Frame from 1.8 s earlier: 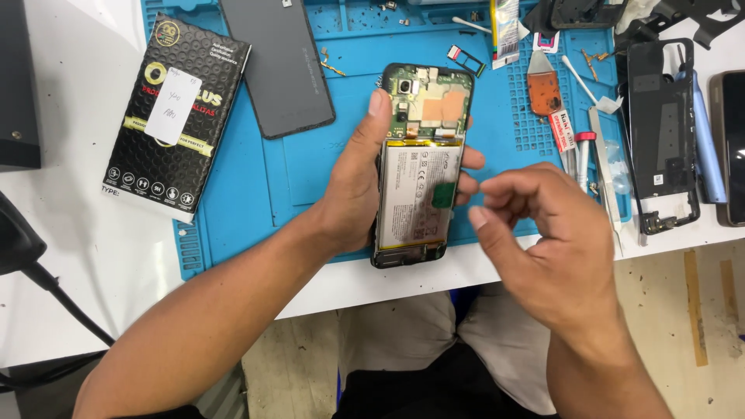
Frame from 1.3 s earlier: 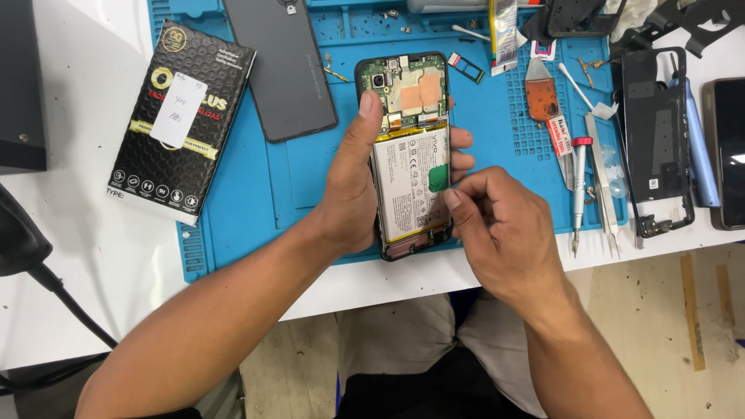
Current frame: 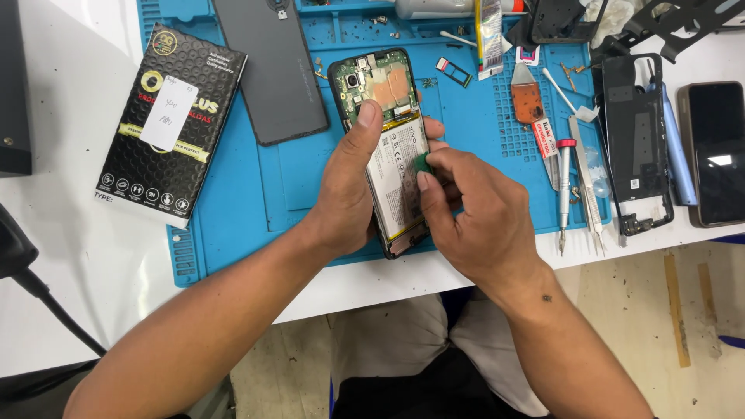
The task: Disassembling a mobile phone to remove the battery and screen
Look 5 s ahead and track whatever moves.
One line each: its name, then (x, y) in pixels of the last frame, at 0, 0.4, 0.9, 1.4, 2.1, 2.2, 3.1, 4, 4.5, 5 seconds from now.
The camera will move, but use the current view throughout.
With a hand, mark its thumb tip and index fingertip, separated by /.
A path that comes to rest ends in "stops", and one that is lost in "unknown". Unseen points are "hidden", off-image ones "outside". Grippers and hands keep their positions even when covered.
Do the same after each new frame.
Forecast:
opened smartphone with exposed circuit board: (390, 154) (388, 153) (413, 133) (411, 244) (419, 170) (420, 171) (415, 189) stops
silver phone battery with green pull tab: (402, 178) (401, 176) (438, 155) (441, 241) (434, 153) (434, 153) (426, 168) (419, 170) stops
left hand: (365, 106)/(444, 131) (370, 108)/(441, 127) (301, 116)/(439, 76) (420, 155)/(488, 245) (425, 147)/(463, 152) (429, 152)/(458, 146) (422, 152)/(429, 199) (411, 149)/(426, 201) (415, 140)/(437, 185) (403, 128)/(432, 171)
right hand: (431, 176)/(431, 162) (449, 159)/(453, 158) (490, 120)/(491, 125) (487, 208)/(475, 207) (457, 147)/(453, 177) (475, 143)/(455, 189) (422, 178)/(431, 219) (409, 171)/(427, 212) (403, 176)/(427, 207) (405, 166)/(437, 200)

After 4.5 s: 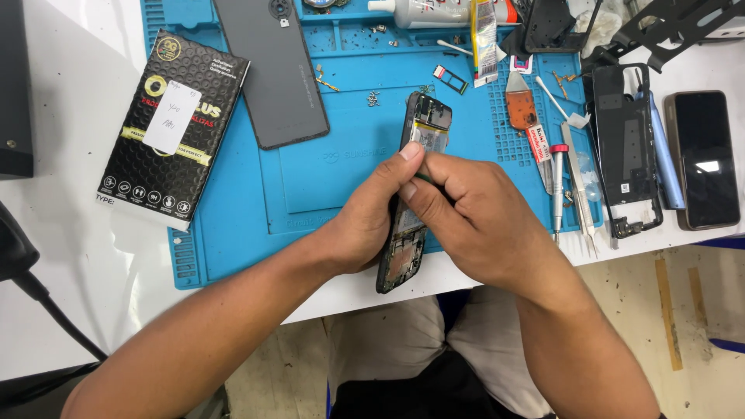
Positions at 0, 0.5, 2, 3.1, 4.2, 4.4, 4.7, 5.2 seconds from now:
opened smartphone with exposed circuit board: (411, 196) (412, 197) (420, 196) (424, 194) (423, 198) stops
left hand: (416, 146)/(437, 189) (403, 134)/(432, 176) (409, 143)/(447, 196) (420, 142)/(447, 201) (417, 151)/(443, 209) (420, 152)/(443, 211) (420, 155)/(446, 212) (421, 156)/(452, 216)
right hand: (404, 180)/(427, 211) (406, 171)/(437, 203) (411, 172)/(429, 205) (419, 174)/(439, 209) (424, 177)/(442, 210) (424, 179)/(443, 212) stops

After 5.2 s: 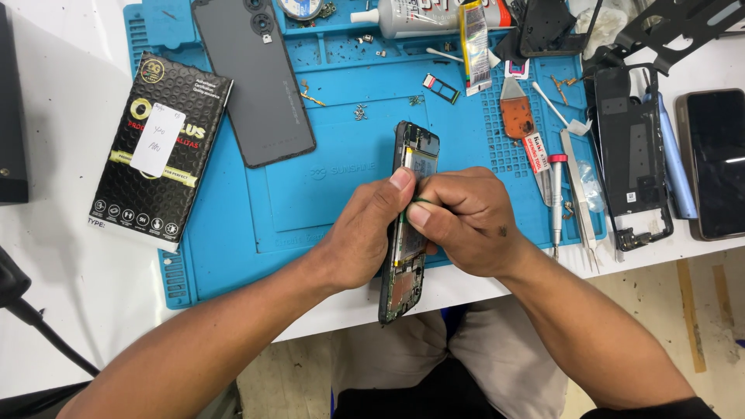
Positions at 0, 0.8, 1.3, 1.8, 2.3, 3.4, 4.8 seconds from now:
opened smartphone with exposed circuit board: (407, 225) (404, 219) (400, 214) (395, 205) (384, 195) (412, 208) (424, 235)
silver phone battery with green pull tab: (413, 206) (419, 206) (433, 202) (450, 191) (457, 175) (502, 205) (501, 243)
left hand: (401, 177)/(435, 238) (400, 179)/(432, 229) (407, 183)/(436, 216) (415, 188)/(438, 206) (423, 187)/(437, 191) (412, 175)/(438, 163) (454, 225)/(456, 216)
right hand: (410, 203)/(431, 235) (423, 207)/(451, 240) (441, 202)/(466, 230) (474, 198)/(492, 217) (506, 176)/(521, 203) (516, 212)/(547, 237) (497, 258)/(505, 213)

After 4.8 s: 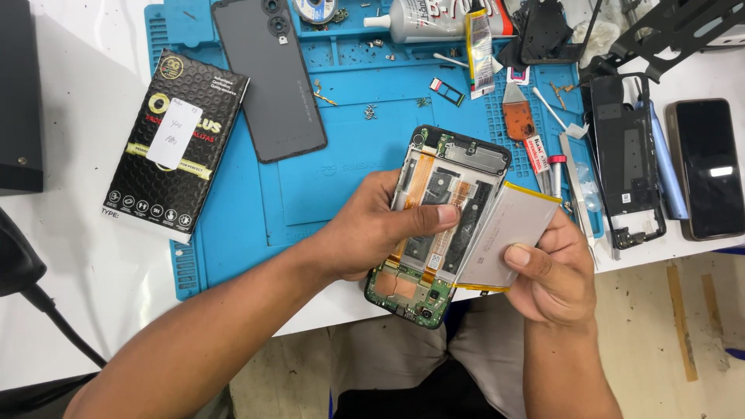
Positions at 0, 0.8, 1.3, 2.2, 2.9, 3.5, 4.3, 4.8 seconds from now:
opened smartphone with exposed circuit board: (438, 227) (433, 228) (433, 228) (429, 227) (436, 232) (421, 217) (413, 213) (413, 217)
silver phone battery with green pull tab: (508, 237) (504, 237) (507, 242) (513, 245) (520, 260) (600, 266) (687, 258) (688, 222)
left hand: (466, 216)/(468, 209) (466, 211)/(463, 209) (464, 204)/(465, 210) (452, 199)/(466, 202) (457, 212)/(454, 236) (436, 181)/(449, 186) (419, 192)/(438, 181) (417, 202)/(437, 188)
right hand: (505, 253)/(512, 209) (486, 231)/(505, 203) (493, 223)/(510, 202) (496, 241)/(528, 207) (496, 267)/(534, 232) (594, 267)/(634, 242) (729, 269)/outside (701, 251)/outside

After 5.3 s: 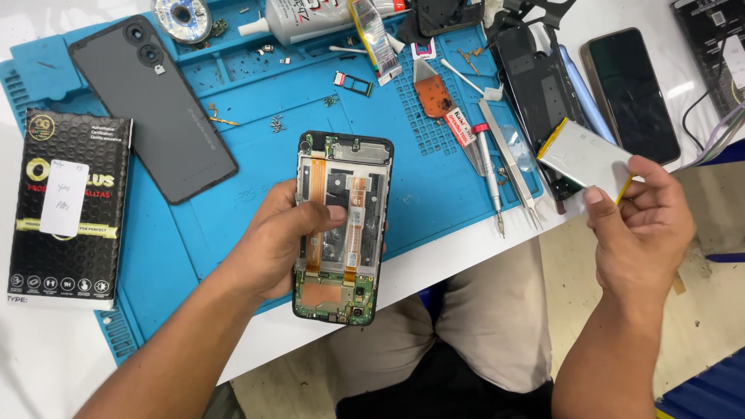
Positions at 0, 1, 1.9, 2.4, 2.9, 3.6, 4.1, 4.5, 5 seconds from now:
opened smartphone with exposed circuit board: (342, 227) (348, 269) (322, 176) (255, 193) (293, 194) (302, 186) (293, 191) (295, 194) (313, 176)
silver phone battery with green pull tab: (587, 161) (567, 165) stops
left hand: (339, 214)/(360, 194) (357, 243)/(362, 257) (202, 171)/(305, 104) (175, 155)/(296, 131) (253, 172)/(343, 179) (326, 188)/(342, 191) (299, 174)/(345, 194) (308, 182)/(356, 201) (317, 194)/(358, 178)
right hand: (593, 188)/(629, 164) (480, 206)/(468, 174) (400, 222)/(405, 185) (346, 266)/(368, 203) (296, 267)/(319, 272) (307, 247)/(320, 272) (310, 238)/(329, 267) (313, 238)/(332, 266) (314, 235)/(321, 258)

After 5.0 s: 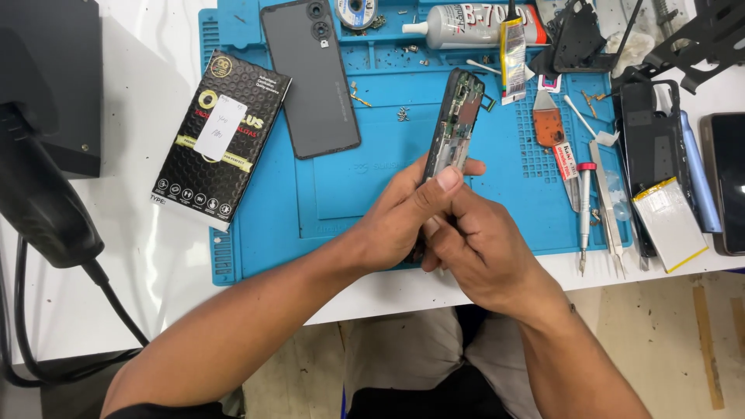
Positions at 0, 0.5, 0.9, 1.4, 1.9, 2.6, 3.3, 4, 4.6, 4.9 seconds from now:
opened smartphone with exposed circuit board: (447, 165) (440, 169) (446, 169) (452, 173) (441, 160) (450, 163) (452, 174) (450, 178) (456, 184) (458, 193)
left hand: (454, 180)/(481, 179) (437, 164)/(483, 180) (440, 159)/(481, 208) (443, 157)/(481, 210) (425, 149)/(488, 176) (459, 182)/(490, 171) (462, 213)/(467, 201) (444, 165)/(481, 197) (457, 178)/(475, 217) (457, 188)/(490, 218)
right hand: (429, 217)/(426, 240) (427, 218)/(432, 242) (444, 216)/(447, 243) (457, 215)/(455, 243) (464, 209)/(468, 238) (466, 226)/(497, 233) (462, 161)/(499, 150) (485, 152)/(502, 116) (491, 161)/(502, 124) (503, 163)/(532, 122)

